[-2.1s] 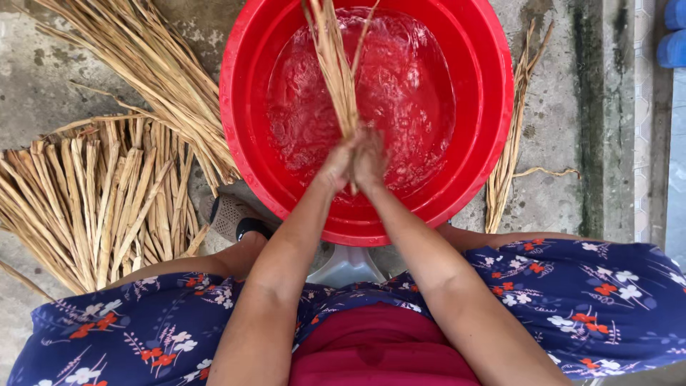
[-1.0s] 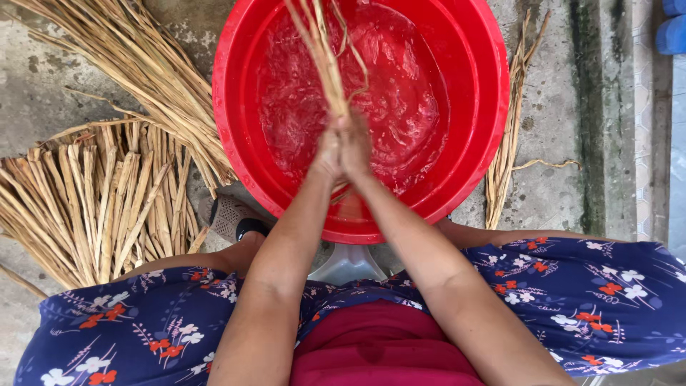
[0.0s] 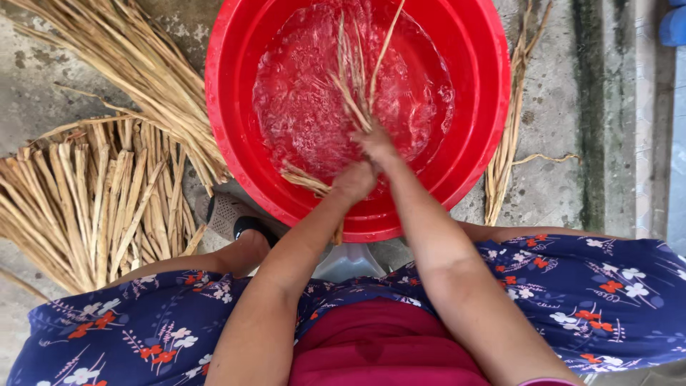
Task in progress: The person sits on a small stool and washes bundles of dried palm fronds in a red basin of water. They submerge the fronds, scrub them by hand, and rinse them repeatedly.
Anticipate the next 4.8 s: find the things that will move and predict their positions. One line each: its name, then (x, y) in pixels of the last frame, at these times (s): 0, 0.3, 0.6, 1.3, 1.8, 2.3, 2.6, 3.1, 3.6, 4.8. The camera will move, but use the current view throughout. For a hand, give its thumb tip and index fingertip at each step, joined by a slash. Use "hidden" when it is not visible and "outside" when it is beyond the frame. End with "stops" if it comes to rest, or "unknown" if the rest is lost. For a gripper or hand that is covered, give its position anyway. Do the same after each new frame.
bundle of dried palm fronds: (367, 145) (368, 167) (346, 170) (338, 174) (356, 175) (352, 189) (332, 193) (367, 160) (338, 79) (340, 101)
left hand: (377, 167)/(369, 175) (376, 148)/(365, 163) (336, 104)/(357, 112) (348, 130)/(352, 130) (364, 135)/(361, 138) (348, 109)/(365, 114) (304, 108)/(333, 102) (381, 65)/(394, 69) (344, 136)/(316, 114) (355, 175)/(349, 164)
right hand: (354, 133)/(370, 113) (359, 120)/(360, 117) (344, 109)/(343, 103) (371, 116)/(367, 119) (381, 122)/(382, 106) (350, 97)/(358, 79) (316, 117)/(304, 109) (401, 103)/(386, 106) (359, 108)/(364, 110) (358, 149)/(359, 153)

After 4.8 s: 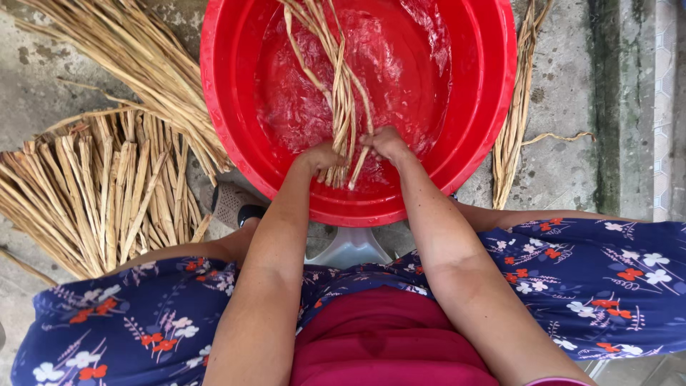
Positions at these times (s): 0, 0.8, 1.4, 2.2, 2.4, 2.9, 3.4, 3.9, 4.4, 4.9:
bundle of dried palm fronds: (341, 86) (358, 93) (327, 72) (321, 83) (364, 90) (325, 81) (401, 102) (333, 81) (342, 46) (355, 61)
left hand: (358, 161)/(352, 150) (374, 184)/(361, 181) (313, 143)/(314, 150) (306, 139)/(309, 160) (356, 185)/(348, 193) (297, 135)/(301, 136) (360, 184)/(354, 185) (335, 170)/(329, 180) (323, 115)/(323, 103) (323, 125)/(322, 130)
right hand: (361, 135)/(363, 139) (360, 113)/(355, 116) (307, 94)/(298, 97) (297, 102)/(292, 106) (342, 103)/(341, 101) (399, 70)/(382, 77) (400, 80)/(394, 75) (300, 123)/(301, 113) (421, 60)/(405, 62) (357, 110)/(361, 109)

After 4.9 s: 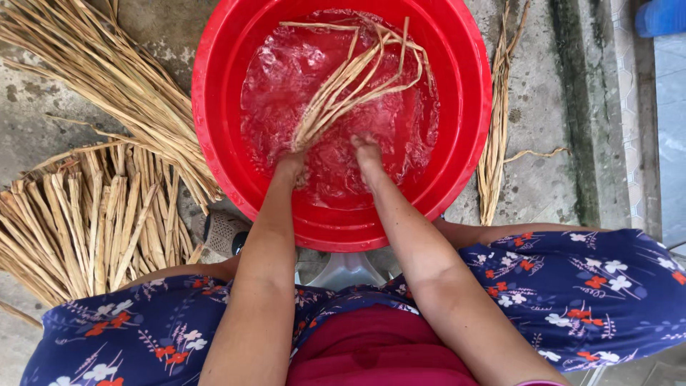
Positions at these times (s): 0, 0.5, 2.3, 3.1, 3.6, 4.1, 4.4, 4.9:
left hand: (313, 150)/(311, 154) (314, 125)/(331, 139) (266, 103)/(261, 101) (277, 101)/(285, 91) (159, 144)/(153, 152) (218, 146)/(179, 163) (194, 161)/(186, 169) (119, 116)/(113, 113)
right hand: (345, 134)/(349, 132) (320, 148)/(322, 139) (669, 122)/(652, 123) (531, 168)/(522, 146) (518, 116)/(515, 73) (468, 152)/(453, 123) (471, 146)/(463, 119) (478, 147)/(474, 123)

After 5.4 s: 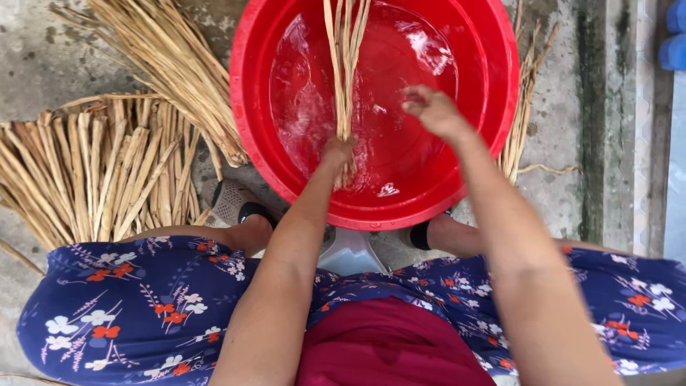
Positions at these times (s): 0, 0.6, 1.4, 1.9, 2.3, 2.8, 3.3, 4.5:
bundle of dried palm fronds: (344, 59) (332, 62) (312, 61) (363, 82) (387, 105) (360, 102) (368, 143) (341, 181)
left hand: (358, 128)/(339, 125) (362, 114)/(373, 123) (320, 108)/(339, 120) (358, 146)/(342, 145) (385, 155)/(394, 157) (352, 102)/(371, 107) (370, 120)/(375, 116) (327, 92)/(353, 92)
right hand: (402, 105)/(403, 92) (366, 117)/(360, 121) (324, 125)/(322, 118) (374, 102)/(383, 104) (382, 119)/(381, 124) (360, 104)/(361, 109) (375, 114)/(377, 111) (335, 111)/(341, 100)

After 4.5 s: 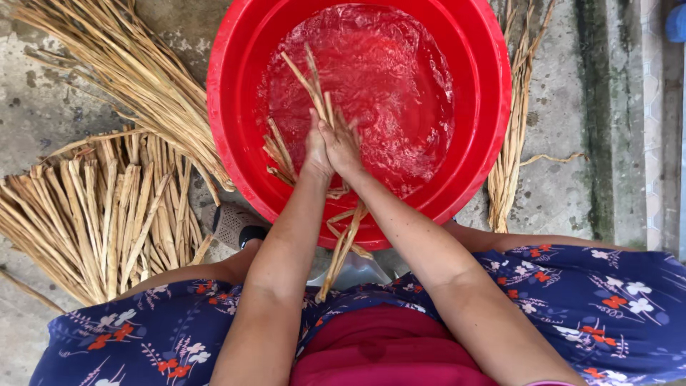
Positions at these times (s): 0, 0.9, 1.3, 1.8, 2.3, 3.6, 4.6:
bundle of dried palm fronds: (338, 193) (365, 214) (355, 66) (310, 78) (307, 84) (367, 118) (366, 112)
left hand: (313, 106)/(341, 101) (417, 135)/(414, 152) (320, 29)/(288, 12) (314, 118)/(332, 106) (319, 120)/(328, 120) (389, 187)/(380, 188) (359, 187)/(355, 183)
right hand: (324, 122)/(330, 109) (439, 93)/(424, 93) (427, 71)/(396, 76) (311, 132)/(323, 118) (314, 131)/(315, 117) (368, 120)/(362, 128) (360, 113)/(355, 111)

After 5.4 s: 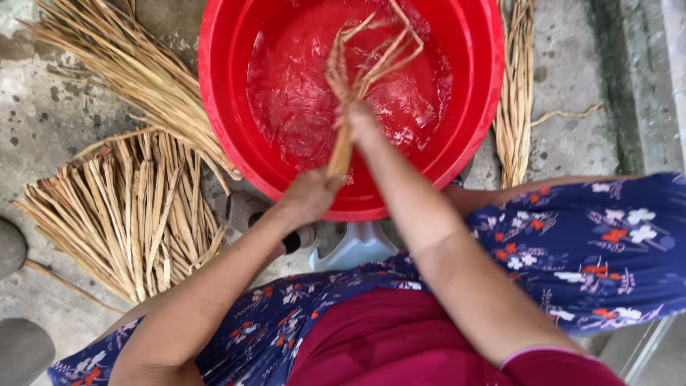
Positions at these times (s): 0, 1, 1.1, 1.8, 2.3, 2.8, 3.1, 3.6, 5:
bundle of dried palm fronds: (352, 94) (403, 114) (378, 91) (391, 88) (371, 62) (353, 55) (365, 84) (359, 74) (364, 60)
left hand: (341, 173)/(332, 181) (355, 198)/(352, 199) (325, 160)/(330, 158) (334, 149)/(335, 131) (334, 148)/(326, 135) (343, 128)/(350, 140) (381, 155)/(377, 174) (322, 156)/(321, 159) (323, 125)/(321, 124)
right hand: (340, 103)/(338, 96) (428, 56)/(419, 52) (447, 56)/(418, 55) (432, 49)/(416, 56) (327, 125)/(348, 100) (335, 110)/(353, 99) (351, 115)/(351, 119) (432, 36)/(403, 53) (422, 42)/(410, 50)

